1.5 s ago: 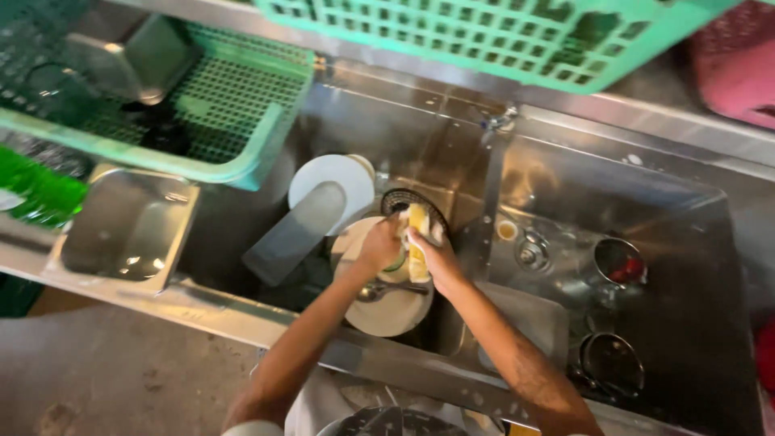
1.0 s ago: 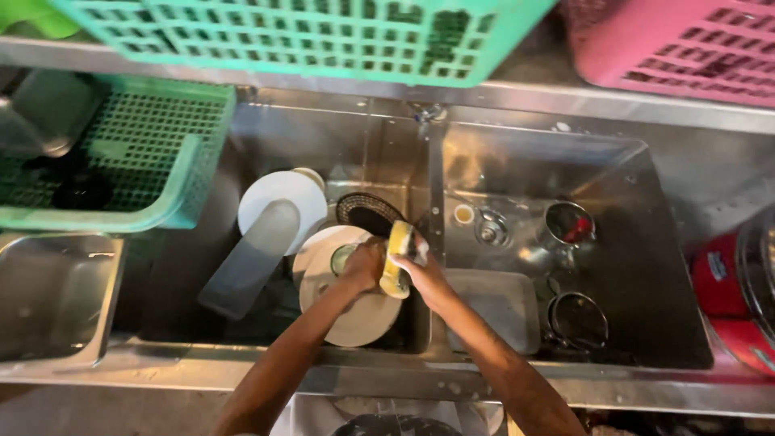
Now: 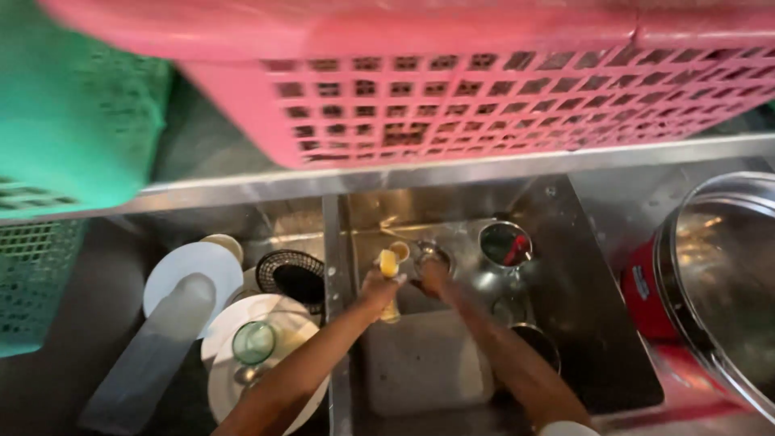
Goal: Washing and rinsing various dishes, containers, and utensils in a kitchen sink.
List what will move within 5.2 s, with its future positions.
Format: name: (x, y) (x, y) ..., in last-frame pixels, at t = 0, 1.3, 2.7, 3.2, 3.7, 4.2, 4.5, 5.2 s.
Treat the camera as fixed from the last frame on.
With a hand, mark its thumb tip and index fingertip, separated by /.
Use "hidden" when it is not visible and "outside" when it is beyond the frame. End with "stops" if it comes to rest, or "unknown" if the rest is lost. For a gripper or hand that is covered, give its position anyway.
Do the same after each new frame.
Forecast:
yellow and green sponge: (389, 279) (417, 306) (469, 335) (447, 333) (462, 338) (521, 355) (494, 343) (357, 317)
small white sauce cup: (398, 251) (478, 317) hidden hidden hidden hidden hidden hidden
left hand: (403, 279)/(390, 263) (438, 292)/(432, 284) (492, 336)/(489, 317) (475, 337)/(470, 315) (484, 342)/(485, 326) (544, 365)/(546, 350) (519, 337)/(517, 328) (368, 303)/(369, 292)
right hand: (431, 274)/(431, 261) (470, 334)/(481, 292) (543, 373)/(547, 368) (534, 369)/(534, 366) (602, 415)/(600, 408) outside/(606, 428) (596, 423)/(595, 417) (472, 335)/(461, 316)

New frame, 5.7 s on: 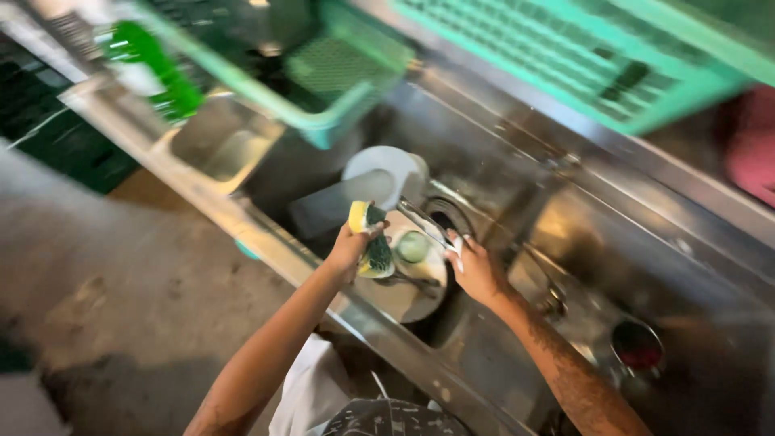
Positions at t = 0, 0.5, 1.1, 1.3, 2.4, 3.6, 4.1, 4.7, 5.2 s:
yellow and green sponge: (371, 239) (345, 242) (526, 314) (553, 345) (549, 358) (552, 293) (648, 323) (617, 330) (581, 328)
metal tongs: (427, 226) (376, 237) hidden hidden (360, 263) stops
steel pot with handle: outside outside outside outside outside (657, 280) outside outside outside
left hand: (375, 235)/(375, 208) (353, 229)/(357, 227) (545, 324)/(549, 317) (575, 356)/(579, 350) (565, 373)/(574, 358) (569, 283)/(553, 276) (677, 323)/(681, 307) (643, 331)/(645, 315) (605, 327)/(608, 320)
right hand: (449, 252)/(449, 234) (402, 276)/(391, 261) (605, 374)/(603, 362) (604, 423)/(608, 409) (582, 420)/(579, 412) (619, 318)/(638, 303) outside outside (726, 398)/(732, 395)

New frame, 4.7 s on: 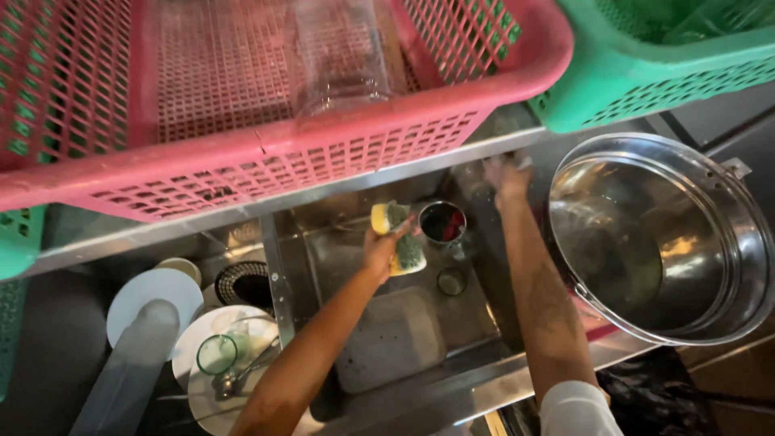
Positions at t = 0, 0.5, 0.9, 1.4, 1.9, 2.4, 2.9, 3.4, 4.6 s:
yellow and green sponge: (397, 237) (381, 259) (379, 258) (361, 284) (280, 303) (114, 396) (159, 394) (201, 347) (316, 306)
steel pot with handle: (482, 173) (514, 138) stops
green drinking glass: (451, 281) (451, 281) (451, 281) (447, 277) (358, 286) (189, 370) (227, 384) (259, 348) (259, 348)
left hand: (407, 224)/(402, 209) (390, 244)/(390, 234) (389, 246)/(391, 240) (371, 272)/(372, 266) (289, 286)/(292, 277) (112, 381)/(111, 371) (168, 378)/(151, 366) (211, 337)/(198, 318) (326, 310)/(318, 278)
right hand: (507, 148)/(510, 145) (493, 201)/(493, 196) (462, 208)/(465, 206) (446, 293)/(443, 260) (374, 304)/(364, 260) (203, 323)/(203, 344) (240, 406)/(224, 373) (237, 374)/(231, 362) (395, 283)/(394, 277)

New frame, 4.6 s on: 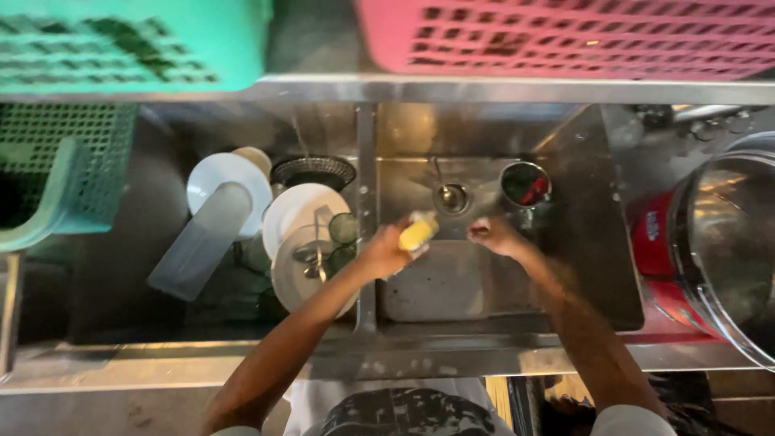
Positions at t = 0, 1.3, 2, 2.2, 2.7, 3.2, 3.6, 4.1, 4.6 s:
yellow and green sponge: (415, 236) (465, 254) (433, 255) (437, 252) (409, 250) (285, 237) (232, 271) (287, 262) (300, 242)
steel mug with red residue: (524, 185) (520, 254) stops
clear green-tinted glass: hidden hidden (506, 251) (518, 250) (484, 244) (322, 244) (295, 276) (313, 284) (313, 284)
left hand: (424, 242)/(423, 210) (476, 268)/(482, 235) (448, 270)/(452, 236) (450, 267)/(456, 233) (429, 255)/(434, 221) (302, 231)/(299, 213) (246, 269)/(232, 254) (302, 264)/(290, 268) (314, 245)/(301, 233)
right hand: (468, 237)/(467, 231) (520, 274)/(520, 269) (519, 254)/(526, 254) (529, 247)/(533, 246) (513, 233)/(510, 230) (340, 200)/(344, 209) (290, 260)/(295, 257) (329, 267)/(323, 262) (337, 220)/(329, 214)

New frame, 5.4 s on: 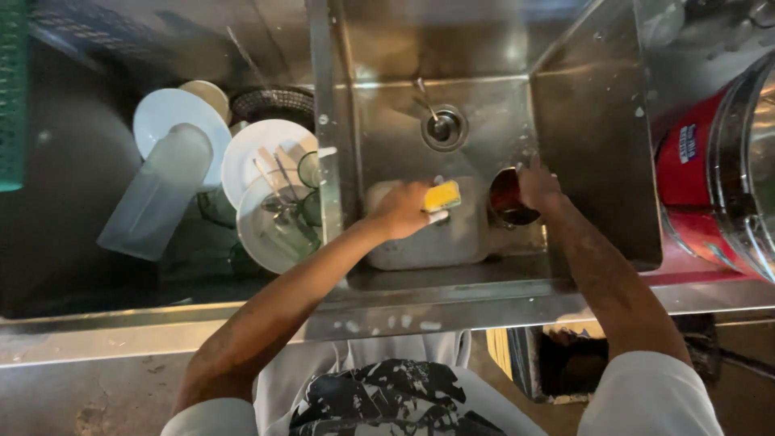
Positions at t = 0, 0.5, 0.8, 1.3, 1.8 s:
yellow and green sponge: (441, 200) (445, 201) (409, 198) (261, 176) (204, 215)
flat metal utensil: hidden hidden (536, 190) (359, 188) (259, 205)
left hand: (447, 215)/(438, 197) (452, 218)/(440, 197) (423, 213)/(417, 198) (288, 179)/(279, 168) (208, 224)/(191, 197)
right hand: (527, 189)/(522, 172) (526, 198)/(522, 205) (556, 203)/(567, 193) (386, 200)/(385, 176) (284, 242)/(268, 225)

